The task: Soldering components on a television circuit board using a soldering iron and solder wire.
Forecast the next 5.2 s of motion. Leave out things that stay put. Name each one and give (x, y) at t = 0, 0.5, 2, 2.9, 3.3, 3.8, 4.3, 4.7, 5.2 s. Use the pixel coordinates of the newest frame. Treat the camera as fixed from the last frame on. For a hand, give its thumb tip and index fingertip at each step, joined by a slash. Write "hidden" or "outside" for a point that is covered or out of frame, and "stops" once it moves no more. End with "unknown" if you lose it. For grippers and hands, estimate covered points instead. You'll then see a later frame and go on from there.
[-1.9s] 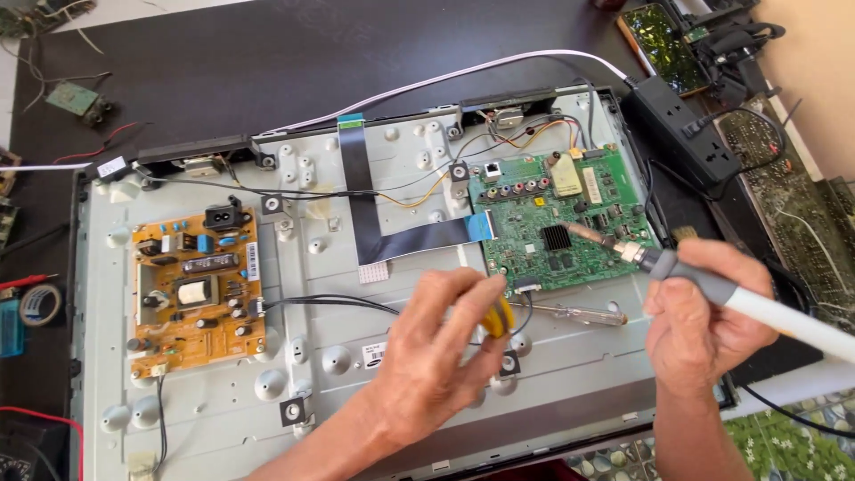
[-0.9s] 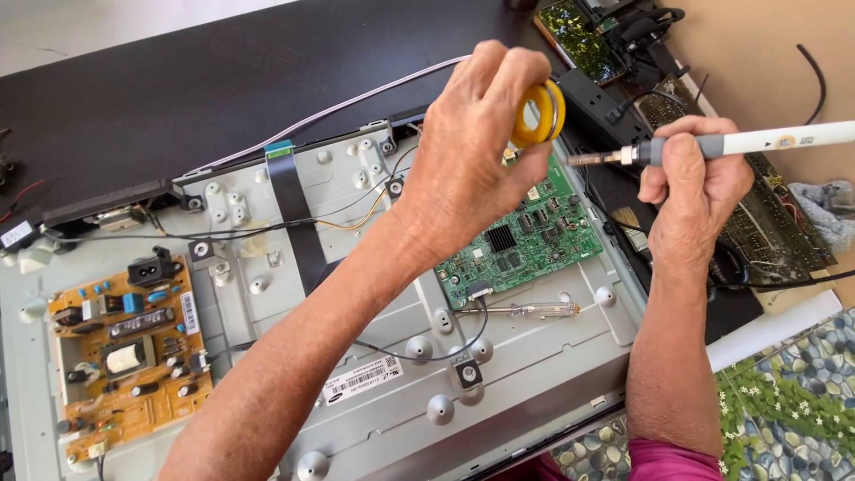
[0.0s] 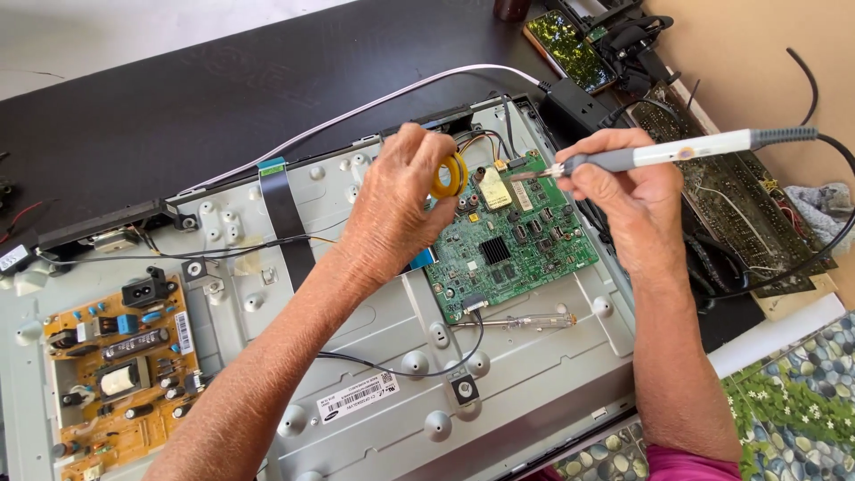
white and grey soldering iron: (661, 154) (601, 196) (557, 214) (550, 232) (546, 235) (541, 241) stops
yellow spool of solder wire: (448, 174) (444, 183) (394, 222) (411, 225) stops
left hand: (442, 198)/(451, 153) (436, 203)/(439, 169) (411, 228)/(387, 203) (417, 231)/(401, 206) stops
right hand: (578, 165)/(580, 148) (513, 204)/(522, 182) (476, 218)/(488, 204) (476, 223)/(484, 211) (475, 228)/(483, 216) stops

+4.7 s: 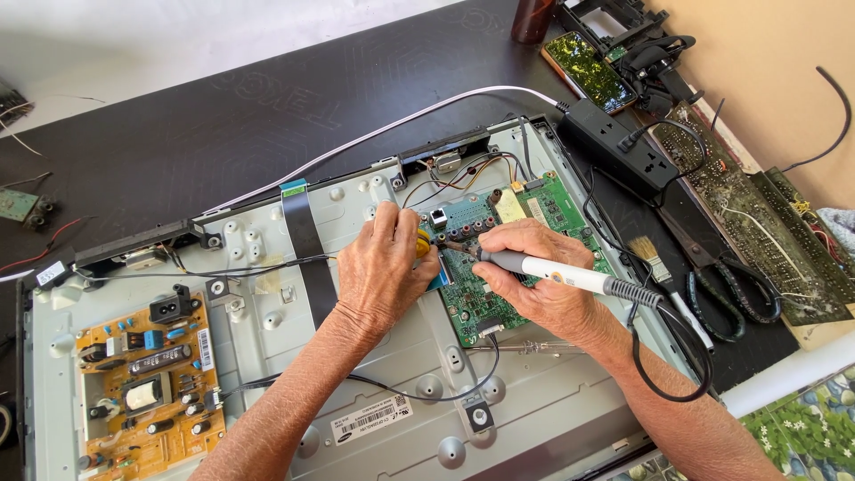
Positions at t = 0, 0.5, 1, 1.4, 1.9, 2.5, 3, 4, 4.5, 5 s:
white and grey soldering iron: (550, 270) (549, 269) (550, 275) (548, 277) (549, 277) (545, 321) (550, 316) (565, 324) (548, 320) (550, 322)
left hand: (427, 251)/(410, 231) (428, 251)/(409, 231) (429, 250)/(410, 233) (429, 252)/(411, 232) (428, 252)/(411, 229) (428, 253)/(411, 232) (428, 266)/(414, 248) (443, 262)/(418, 256) (444, 258)/(423, 251) (448, 259)/(429, 256)
right hand: (478, 258)/(488, 247) (480, 258)/(489, 247) (475, 261)/(486, 250) (474, 262)/(483, 252) (477, 260)/(482, 251) (481, 300)/(484, 282) (487, 298)/(484, 283) (504, 294)/(501, 289) (495, 293)/(491, 292) (497, 294)/(492, 294)

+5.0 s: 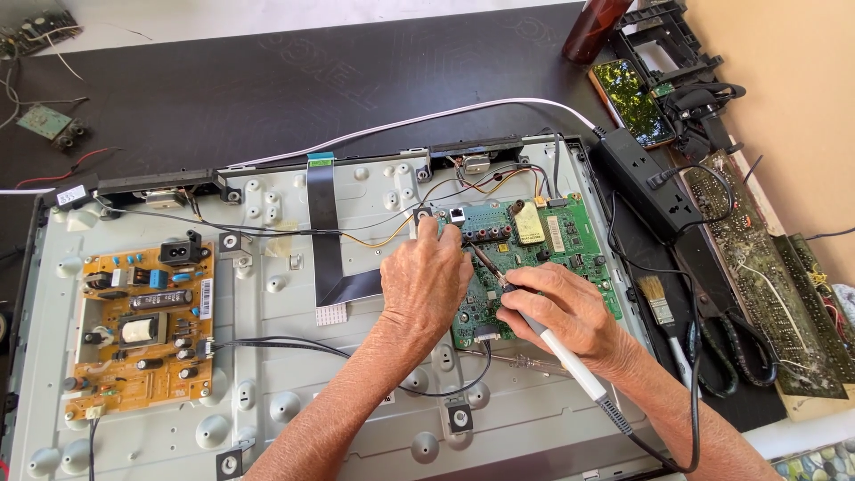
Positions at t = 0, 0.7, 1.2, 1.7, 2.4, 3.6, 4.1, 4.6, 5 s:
yellow spool of solder wire: hidden (456, 254) (456, 254) (453, 252) (447, 251) (448, 257) (437, 265) hidden hidden
left hand: (461, 258)/(443, 252) (462, 265)/(445, 251) (461, 264)/(443, 249) (457, 266)/(446, 246) (455, 262)/(440, 243) (448, 255)/(447, 245) (434, 271)/(431, 257) (444, 267)/(440, 265) (449, 266)/(445, 263)

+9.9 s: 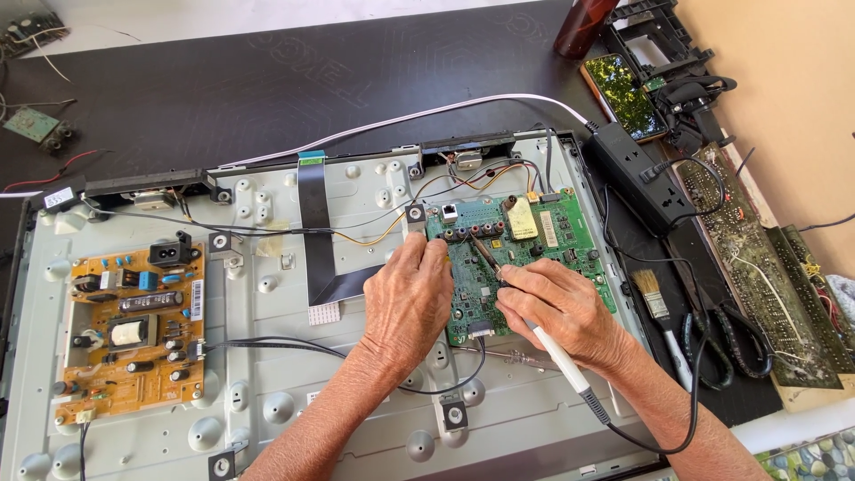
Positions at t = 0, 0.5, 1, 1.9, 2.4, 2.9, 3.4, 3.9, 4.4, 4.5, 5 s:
white and grey soldering iron: (541, 334) (541, 329) (543, 328) (543, 327) (555, 323) (551, 325) (547, 325) (544, 326) (556, 330) (563, 332) (573, 328)
yellow spool of solder wire: (445, 262) (433, 257) (435, 255) (429, 246) (429, 249) (431, 249) (431, 248) (433, 244) (435, 251) (436, 250) (452, 243)
left hand: (445, 262)/(439, 259) (441, 269)/(461, 243) (443, 269)/(453, 264) (446, 247)/(446, 253) (445, 251)/(446, 257) (448, 252)/(445, 258) (448, 251)/(444, 257) (448, 249)/(446, 253) (450, 255)/(449, 260) (451, 255)/(449, 260) (456, 251)/(466, 248)
right hand: (502, 297)/(497, 298) (501, 296)/(496, 295) (502, 295)/(499, 295) (503, 293)/(498, 294) (509, 289)/(504, 286) (505, 293)/(500, 289) (504, 294)/(498, 291) (502, 297)/(497, 293) (510, 294)/(505, 290) (517, 293)/(515, 289) (526, 286)/(527, 285)

